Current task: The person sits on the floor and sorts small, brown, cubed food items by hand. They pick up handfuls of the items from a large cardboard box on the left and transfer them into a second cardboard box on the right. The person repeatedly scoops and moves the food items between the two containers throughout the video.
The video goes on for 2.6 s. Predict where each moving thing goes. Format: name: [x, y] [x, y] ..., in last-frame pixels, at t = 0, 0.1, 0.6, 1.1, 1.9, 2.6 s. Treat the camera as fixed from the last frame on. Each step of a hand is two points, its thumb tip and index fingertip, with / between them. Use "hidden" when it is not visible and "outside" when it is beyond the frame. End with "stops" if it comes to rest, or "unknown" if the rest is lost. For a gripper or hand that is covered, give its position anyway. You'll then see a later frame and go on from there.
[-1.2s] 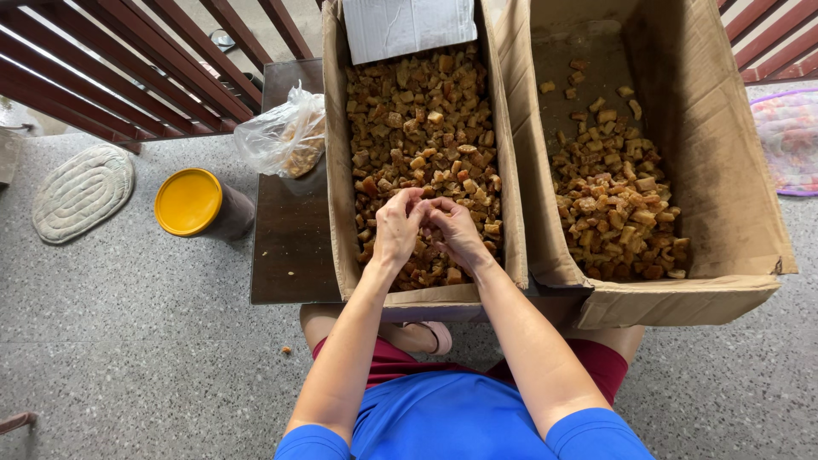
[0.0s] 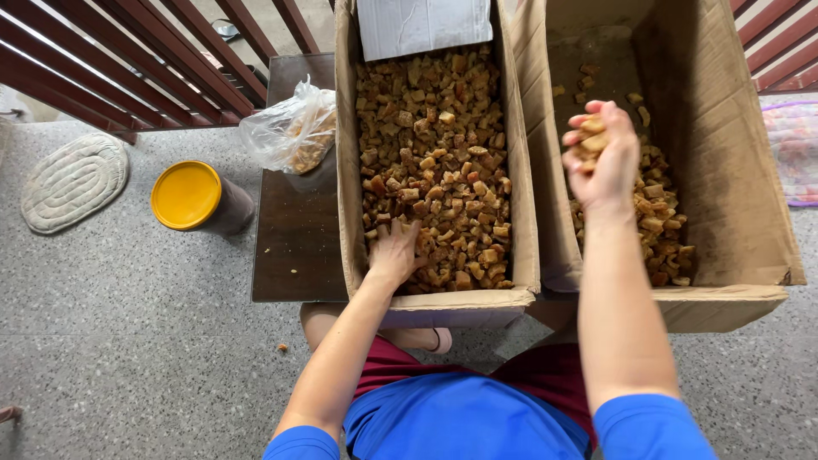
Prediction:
handful of brown food cubes: [591, 141] [617, 136] hidden hidden hidden hidden
handful of brown food cubes: hidden hidden [404, 212] [435, 216] stops
left hand: [425, 261]/[419, 220] [422, 256]/[425, 220] [416, 227]/[414, 194] [422, 209]/[422, 182] [421, 216]/[423, 191] [420, 193]/[427, 194]
right hand: [614, 105]/[595, 110] [638, 92]/[627, 95] [477, 168]/[467, 163] [469, 187]/[440, 189] [445, 199]/[436, 200] [447, 196]/[437, 199]

